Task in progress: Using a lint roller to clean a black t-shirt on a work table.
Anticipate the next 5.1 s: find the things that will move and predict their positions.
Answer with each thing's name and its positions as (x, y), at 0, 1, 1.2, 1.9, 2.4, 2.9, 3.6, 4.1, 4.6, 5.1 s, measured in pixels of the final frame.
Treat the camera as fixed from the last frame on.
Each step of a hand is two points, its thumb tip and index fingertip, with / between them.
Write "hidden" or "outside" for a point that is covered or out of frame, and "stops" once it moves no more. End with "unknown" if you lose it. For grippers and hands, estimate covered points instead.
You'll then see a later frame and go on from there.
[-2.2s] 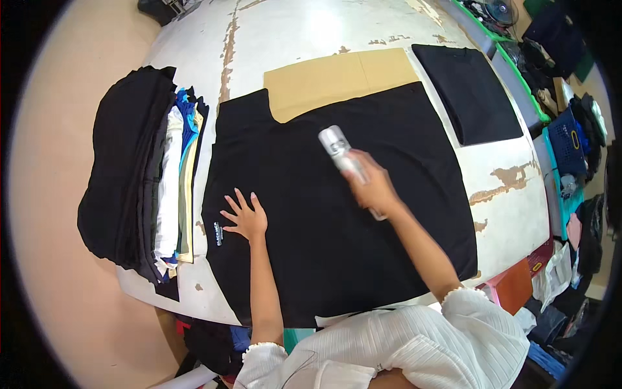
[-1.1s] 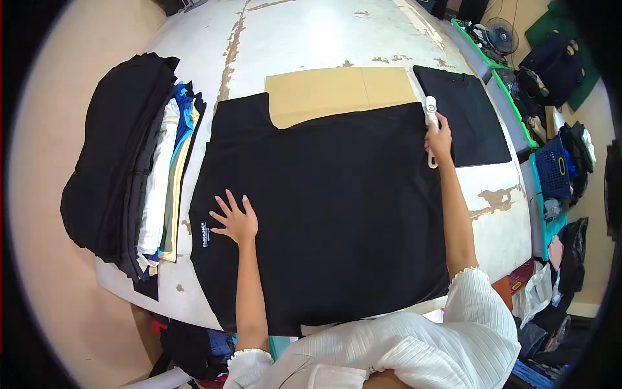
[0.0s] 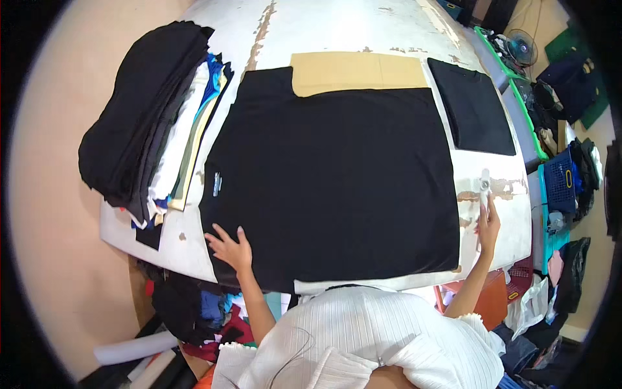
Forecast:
black t-shirt: (335, 183) (335, 183) (335, 180) (306, 81) outside (288, 135) (341, 159) (337, 184) (333, 192) (326, 192)
white lint brush: (484, 202) (483, 224) stops
left hand: (240, 228)/(215, 222) (228, 268)/(219, 271) (228, 266)/(225, 261) (145, 66)/(154, 61) (42, 109)/(49, 93) (28, 201)/(31, 176) (240, 204)/(229, 191) (242, 264)/(228, 250) (227, 255)/(218, 252) (229, 256)/(228, 260)
right hand: (483, 205)/(489, 192) (461, 228)/(471, 228) (438, 238)/(454, 238) (468, 38)/(459, 36) (560, 37)/(547, 24) unknown

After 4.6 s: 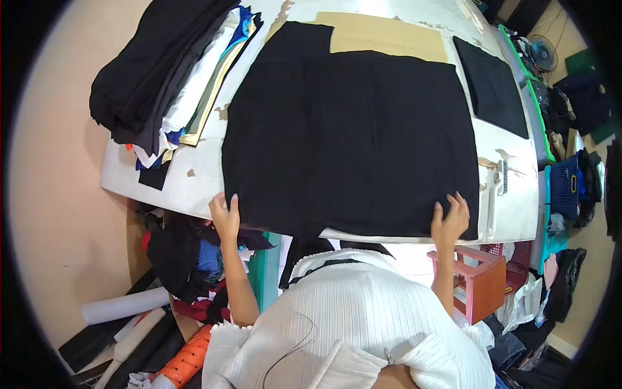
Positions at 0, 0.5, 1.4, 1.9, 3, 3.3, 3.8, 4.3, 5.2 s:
left hand: (238, 196)/(228, 193) (239, 198)/(237, 202) (239, 136)/(239, 143) (237, 108)/(234, 116) (273, 84)/(268, 72) (277, 107)/(273, 90) (264, 139)/(258, 120) (258, 136)/(253, 118) (259, 135)/(246, 123)
right hand: (438, 207)/(448, 197) (376, 173)/(391, 155) (322, 150)/(346, 133) (289, 116)/(299, 95) (361, 79)/(376, 69) (285, 135)/(297, 113) (417, 156)/(438, 160) (407, 198)/(430, 190) (454, 175)/(470, 163)

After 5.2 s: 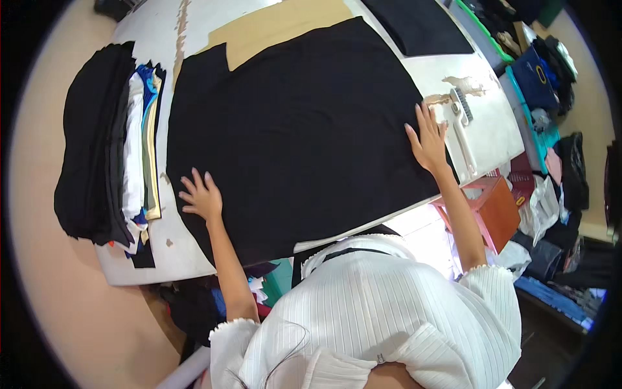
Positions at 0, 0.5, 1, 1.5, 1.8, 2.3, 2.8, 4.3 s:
left hand: (206, 180)/(191, 174) (222, 153)/(206, 148) (236, 136)/(218, 129) (258, 100)/(245, 89) (241, 81)/(230, 75) (249, 60)/(246, 64) (246, 60)/(232, 72) (200, 97)/(187, 96)
right hand: (407, 128)/(419, 107) (404, 102)/(418, 85) (382, 74)/(389, 57) (342, 65)/(344, 48) (354, 31)/(356, 20) (364, 16)/(367, 18) (363, 19)/(367, 16) (344, 40)/(347, 27)

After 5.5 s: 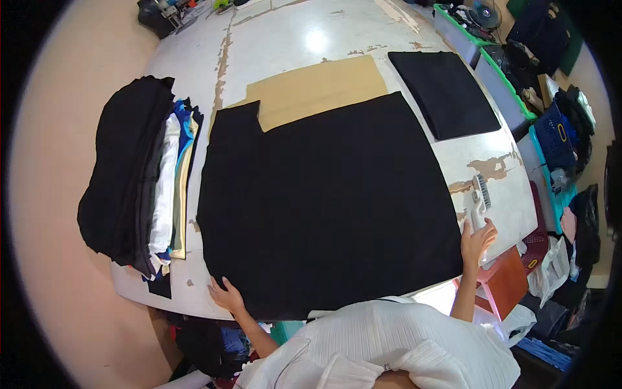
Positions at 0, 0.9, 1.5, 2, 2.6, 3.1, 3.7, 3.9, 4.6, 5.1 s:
white lint brush: (479, 212) (259, 276) (242, 300) (246, 306) (252, 281) (250, 263) (222, 263) (222, 258) (285, 224) (284, 231)
left hand: (225, 276)/(211, 275) (228, 285)/(230, 288) (214, 281)/(218, 280) (223, 258)/(217, 259) (219, 258)/(214, 256) (222, 266)/(215, 256) (218, 262)/(211, 259) (216, 261)/(210, 258) (206, 216)/(203, 217) (208, 213)/(206, 216)
right hand: (469, 221)/(487, 217) (263, 283)/(258, 263) (245, 303)/(238, 297) (249, 311)/(244, 302) (254, 287)/(249, 274) (243, 256)/(244, 248) (217, 256)/(216, 253) (215, 253)/(214, 249) (280, 207)/(279, 202) (279, 215)/(278, 211)

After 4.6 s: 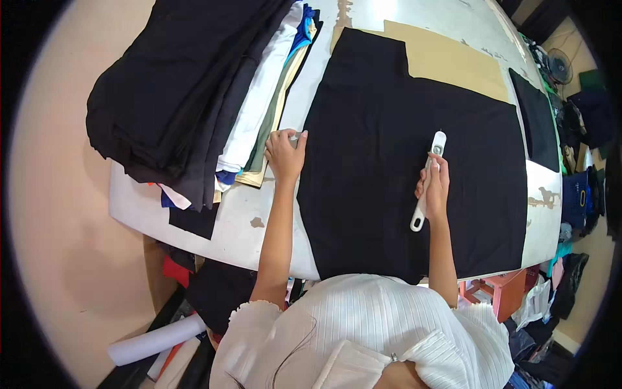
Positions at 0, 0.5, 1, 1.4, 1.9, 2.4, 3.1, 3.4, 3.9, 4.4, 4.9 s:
white lint brush: (430, 179) (427, 185) (335, 177) (427, 146) (368, 209) (356, 149) (350, 112) (347, 131) (343, 116) (375, 122) (401, 121)
left hand: (303, 135)/(293, 136) (307, 132)/(299, 135) (304, 132)/(294, 132) (301, 132)/(294, 131) (311, 184)/(297, 184) (306, 201)/(298, 204) (307, 184)/(296, 183) (302, 143)/(294, 145) (300, 146)/(296, 151) (325, 110)/(322, 103) (340, 114)/(326, 96)
right hand: (434, 160)/(427, 152) (431, 167)/(423, 162) (330, 165)/(323, 163) (423, 129)/(416, 125) (365, 218)/(358, 205) (352, 151)/(349, 143) (349, 109)/(348, 104) (342, 130)/(341, 126) (345, 110)/(340, 104) (375, 116)/(374, 111) (401, 120)/(399, 115)

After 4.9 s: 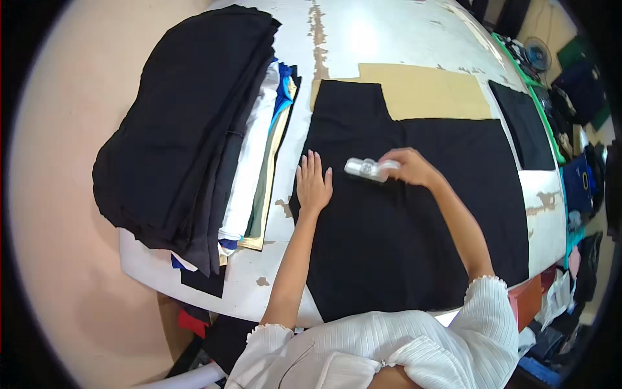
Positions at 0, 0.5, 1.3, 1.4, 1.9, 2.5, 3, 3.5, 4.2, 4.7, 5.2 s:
white lint brush: (387, 169) (401, 188) (372, 293) (373, 273) (371, 308) (370, 316) (384, 301) (409, 310) (449, 281) (427, 304) (464, 239)
left hand: (329, 170)/(314, 153) (307, 189)/(300, 180) (294, 197)/(285, 197) (297, 212)/(284, 214) (304, 256)/(297, 259) (300, 256)/(290, 252) (298, 255)/(290, 251) (294, 255)/(286, 251) (294, 253)/(286, 253) (297, 254)/(286, 253) (298, 257)/(288, 254)
right hand: (387, 169)/(384, 163) (398, 186)/(397, 176) (365, 302)/(358, 289) (374, 283)/(369, 269) (365, 314)/(361, 300) (360, 321)/(358, 307) (380, 308)/(376, 293) (407, 315)/(404, 302) (438, 289)/(443, 276) (418, 312)/(418, 299) (460, 237)/(461, 232)

